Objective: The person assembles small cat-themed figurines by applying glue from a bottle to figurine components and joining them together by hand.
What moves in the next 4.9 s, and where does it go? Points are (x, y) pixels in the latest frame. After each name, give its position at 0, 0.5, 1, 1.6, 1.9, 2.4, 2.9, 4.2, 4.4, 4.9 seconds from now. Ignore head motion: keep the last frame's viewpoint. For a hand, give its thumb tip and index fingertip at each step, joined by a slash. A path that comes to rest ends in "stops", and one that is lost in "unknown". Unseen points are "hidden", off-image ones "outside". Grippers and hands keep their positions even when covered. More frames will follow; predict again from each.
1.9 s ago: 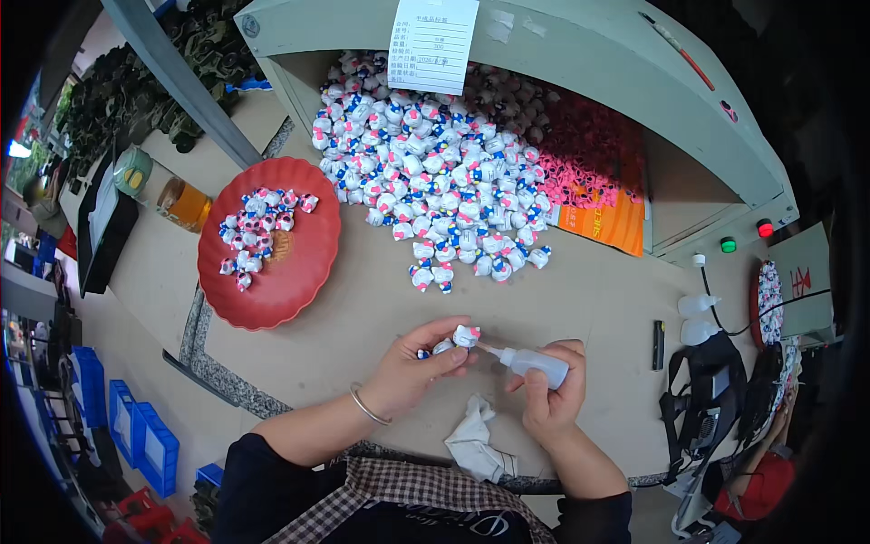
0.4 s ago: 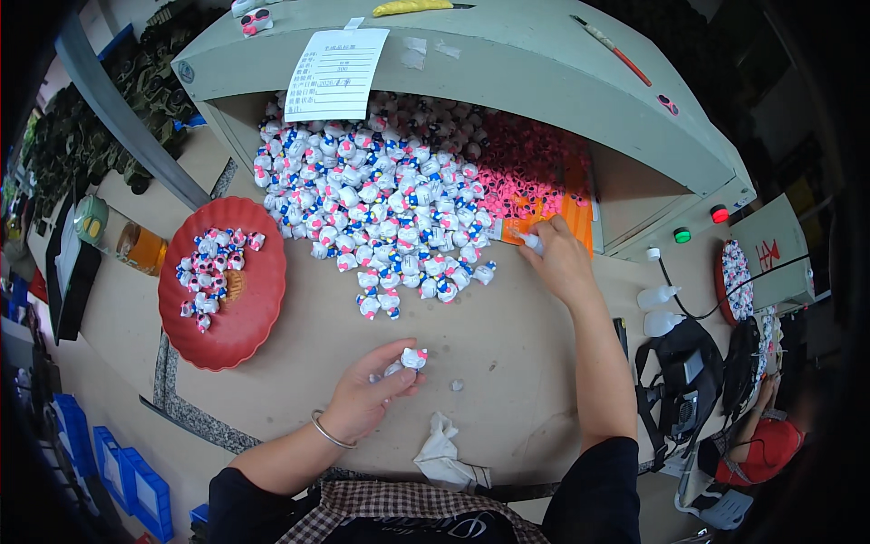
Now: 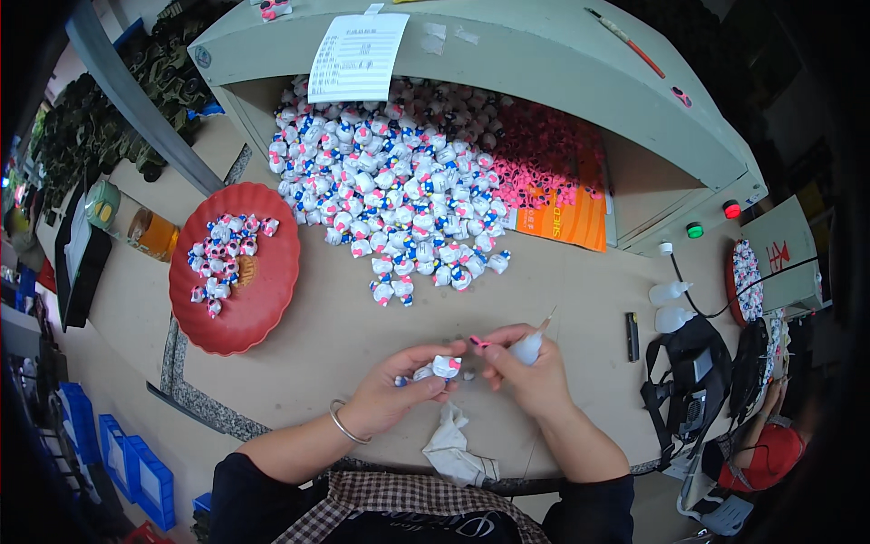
translucent glue bottle: (526, 348) (499, 371) (492, 365) (485, 366) (488, 361) (512, 329) (482, 365) (511, 367) stops
white and blue cat figurine: (444, 367) (447, 373) (445, 365) (441, 362) (423, 338) hidden hidden hidden hidden hidden
white and blue cat figurine: hidden hidden hidden hidden hidden (407, 330) (434, 350) stops
white and blue cat figurine: hidden hidden hidden hidden hidden (385, 356) (402, 365) stops
tiny pink sunglasses: (477, 343) (461, 360) (449, 372) (448, 366) (431, 340) hidden hidden hidden hidden hidden
left hand: (437, 379)/(448, 347) (441, 386)/(453, 357) (439, 380)/(446, 348) (434, 373)/(443, 345) (411, 345)/(420, 319) (398, 337)/(410, 311) (430, 363)/(439, 331) (415, 352)/(428, 324) stops
right hand: (491, 347)/(489, 342) (467, 365)/(475, 359) (458, 378)/(465, 376) (453, 373)/(454, 361) (456, 360)/(459, 339) (503, 340)/(508, 310) (471, 380)/(479, 337) (505, 370)/(515, 353) (506, 372)/(517, 354) (498, 374)/(509, 356)

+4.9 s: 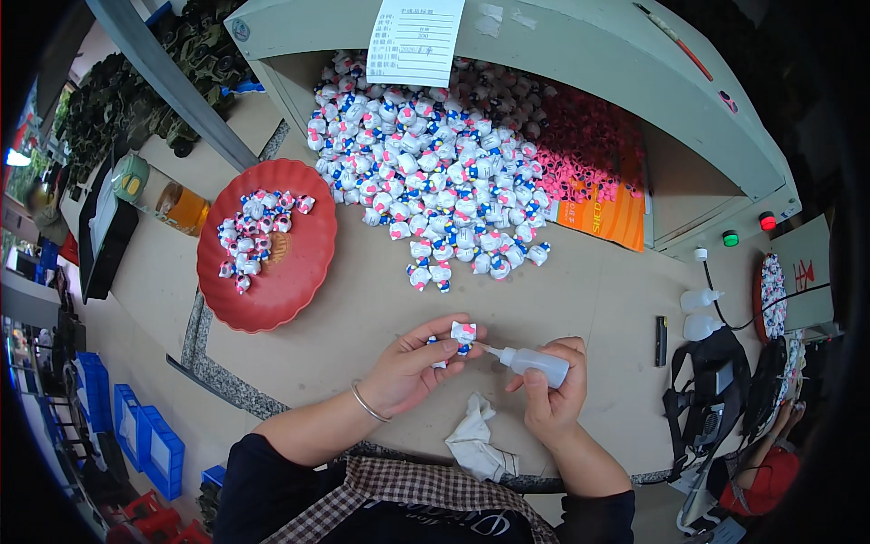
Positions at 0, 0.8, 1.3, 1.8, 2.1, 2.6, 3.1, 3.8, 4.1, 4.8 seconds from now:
translucent glue bottle: (538, 366) (543, 369) (535, 374) (566, 349) (608, 289) (600, 195) (603, 181) (589, 241) (607, 291) (512, 382)
white and blue cat figurine: (464, 336) (468, 337) (467, 337) (463, 337) (464, 340) (455, 337) (461, 341) (461, 341) (464, 353) (476, 372)
white and blue cat figurine: (435, 351) (433, 349) (431, 354) (427, 352) (428, 353) (422, 350) (428, 351) (429, 351) (433, 360) (441, 377)
tiny pink sunglasses: hidden hidden hidden hidden hidden hidden hidden hidden (566, 287) (493, 362)
left hand: (449, 342)/(466, 316) (455, 350)/(466, 319) (460, 355)/(466, 319) (458, 355)/(464, 319) (458, 358)/(465, 322) (449, 353)/(454, 320) (454, 357)/(460, 324) (453, 356)/(461, 323) (456, 367)/(470, 335) (465, 388)/(483, 359)
right hand: (529, 368)/(542, 351) (533, 373)/(547, 355) (522, 375)/(539, 359) (561, 356)/(571, 338) (581, 285)/(586, 273) (607, 197)/(610, 176) (606, 196)/(599, 175) (594, 244)/(597, 227) (574, 292)/(578, 287) (496, 368)/(501, 349)

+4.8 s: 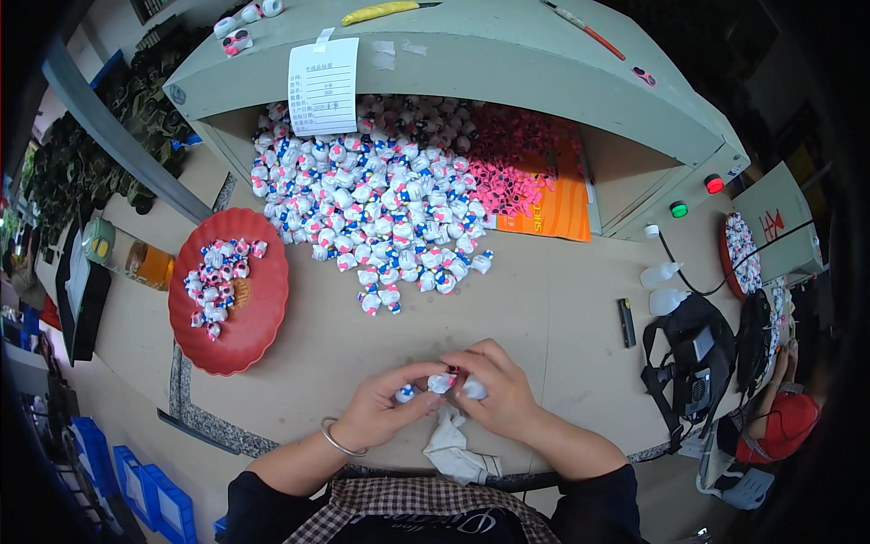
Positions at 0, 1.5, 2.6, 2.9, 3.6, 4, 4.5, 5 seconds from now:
translucent glue bottle: (474, 388) (483, 370) (484, 368) (492, 341) (499, 331) (488, 337) (500, 350) (495, 353)
white and blue cat figurine: (439, 384) (437, 371) (365, 320) (255, 268) stops
white and blue cat figurine: (405, 393) (402, 385) (360, 355) (333, 328) (397, 330) (346, 378) (400, 388) (391, 386)
white and blue cat figurine: (370, 301) (370, 301) (370, 301) (370, 301) (393, 298) (357, 344) (420, 348) (412, 343)
white and blue cat figurine: (390, 298) (390, 298) (390, 298) (390, 298) hidden hidden (399, 356) (392, 351)
tiny pink sunglasses: (453, 371) (441, 378) (361, 317) hidden hidden hidden hidden hidden
left hand: (430, 400)/(442, 370) (429, 387)/(437, 355) (338, 325)/(365, 303) (338, 305)/(348, 294) (396, 306)/(400, 290) (342, 344)/(362, 332) (415, 358)/(422, 335) (404, 354)/(409, 326)
right hand: (458, 377)/(457, 358) (448, 382)/(456, 377) (451, 366)/(455, 348) (474, 352)/(478, 326) (481, 336)/(481, 316) (473, 343)/(476, 322) (498, 357)/(501, 335) (489, 362)/(496, 340)

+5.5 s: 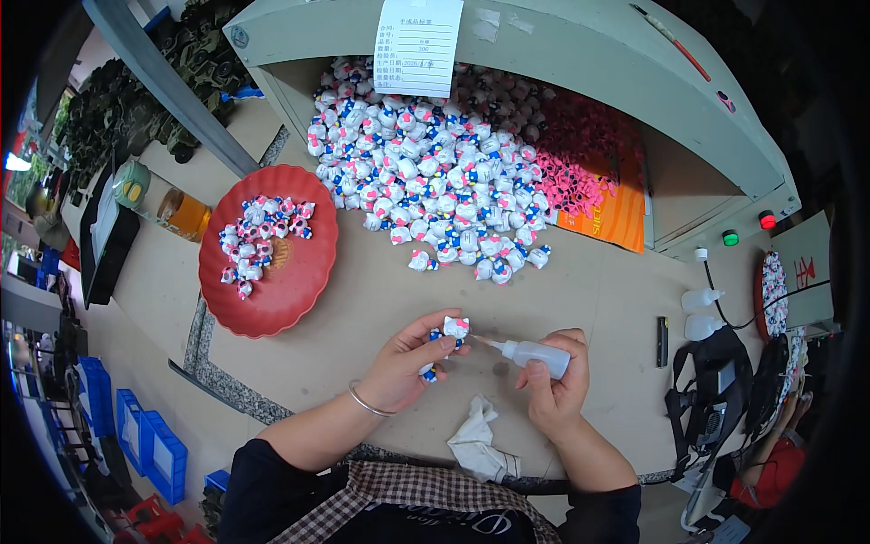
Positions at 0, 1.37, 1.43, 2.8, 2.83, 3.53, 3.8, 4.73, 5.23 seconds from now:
translucent glue bottle: (540, 358) (538, 361) (540, 360) (568, 336) (571, 333) (574, 209) (559, 338) (533, 364) (521, 365)
white and blue cat figurine: (428, 373) (429, 374) (429, 374) (432, 378) (432, 378) (432, 376) (443, 395) hidden hidden
white and blue cat figurine: (455, 330) (456, 331) (457, 331) (460, 334) (461, 334) (464, 333) (481, 358) (486, 357) (480, 362)
white and blue cat figurine: (435, 336) (435, 338) (437, 338) (432, 347) (431, 347) (434, 345) (450, 362) stops
tiny pink sunglasses: hidden hidden hidden hidden hidden hidden (522, 327) (489, 369) (482, 365)
left hand: (446, 341)/(457, 313) (447, 343)/(456, 315) (448, 343)/(457, 315) (456, 351)/(460, 319) (457, 351)/(461, 320) (455, 348)/(461, 319) (470, 370)/(484, 339) (473, 377)/(484, 340) (470, 370)/(481, 341)
right hand: (534, 360)/(544, 344) (528, 362)/(543, 347) (529, 361)/(544, 346) (560, 342)/(574, 322) (561, 339)/(574, 319) (564, 214)/(575, 210) (531, 334)/(536, 328) (502, 376)/(508, 372) (486, 367)/(493, 359)

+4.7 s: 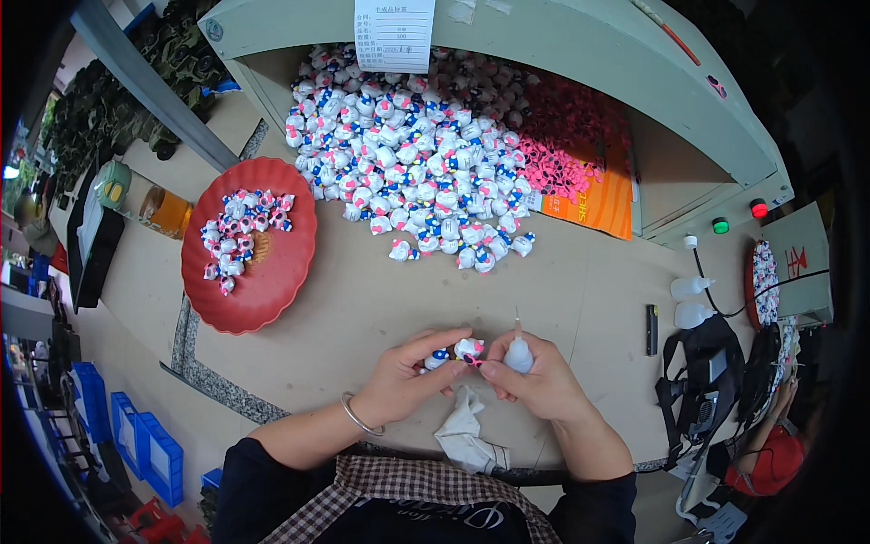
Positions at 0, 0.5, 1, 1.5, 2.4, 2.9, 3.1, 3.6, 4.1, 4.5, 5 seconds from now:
translucent glue bottle: (518, 355) (506, 355) (498, 353) (511, 337) (516, 337) (526, 351) stops
white and blue cat figurine: (468, 350) (462, 355) (453, 344) (254, 248) stops
white and blue cat figurine: (436, 359) (432, 356) (426, 350) (361, 314) (444, 335) (447, 329) (442, 327) (441, 328) (445, 330) (441, 328) (447, 332)
left hand: (458, 369)/(467, 331) (454, 362)/(465, 332) (448, 351)/(458, 325) (335, 273)/(360, 258) (441, 346)/(454, 317) (441, 343)/(450, 307) (439, 341)/(447, 306) (437, 342)/(445, 307) (440, 345)/(449, 311) (439, 344)/(447, 308) (445, 350)/(450, 315)
right hand: (487, 367)/(493, 363) (471, 359)/(478, 350) (463, 353)/(468, 342) (488, 339)/(496, 312) (507, 348)/(516, 310) (520, 359)/(532, 338) stops

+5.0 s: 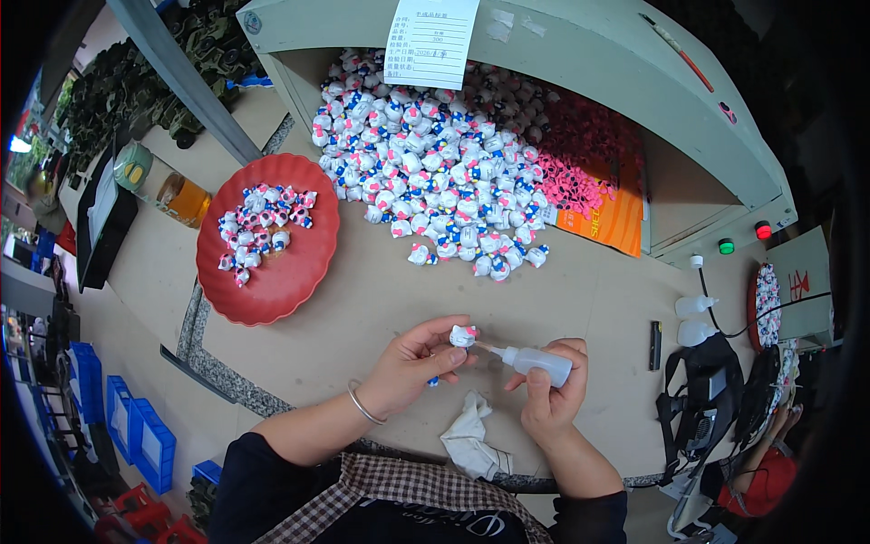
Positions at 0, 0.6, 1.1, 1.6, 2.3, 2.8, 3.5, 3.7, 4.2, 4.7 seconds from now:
translucent glue bottle: (541, 364) (540, 368) (579, 326) (566, 204) (598, 234) (591, 266) (565, 250) (576, 258) (528, 341) (538, 341)
white and blue cat figurine: (434, 381) (433, 379) (435, 386) (431, 380) (434, 384) (434, 382) (431, 381) (431, 381) (426, 375) (420, 368)
white and blue cat figurine: (462, 336) (460, 335) (466, 342) (460, 336) (464, 342) (463, 340) (461, 338) (460, 338) (472, 349) (439, 321)
tiny pink sunglasses: hidden hidden hidden hidden hidden hidden hidden hidden (486, 333) (466, 381)
right hand: (533, 370)/(546, 352) (530, 372)/(543, 355) (562, 327)/(575, 305) (569, 213)/(569, 194) (583, 232)/(584, 230) (567, 260)/(567, 257) (564, 254)/(565, 240) (571, 266)/(574, 255) (496, 339)/(497, 330) (504, 346)/(506, 338)

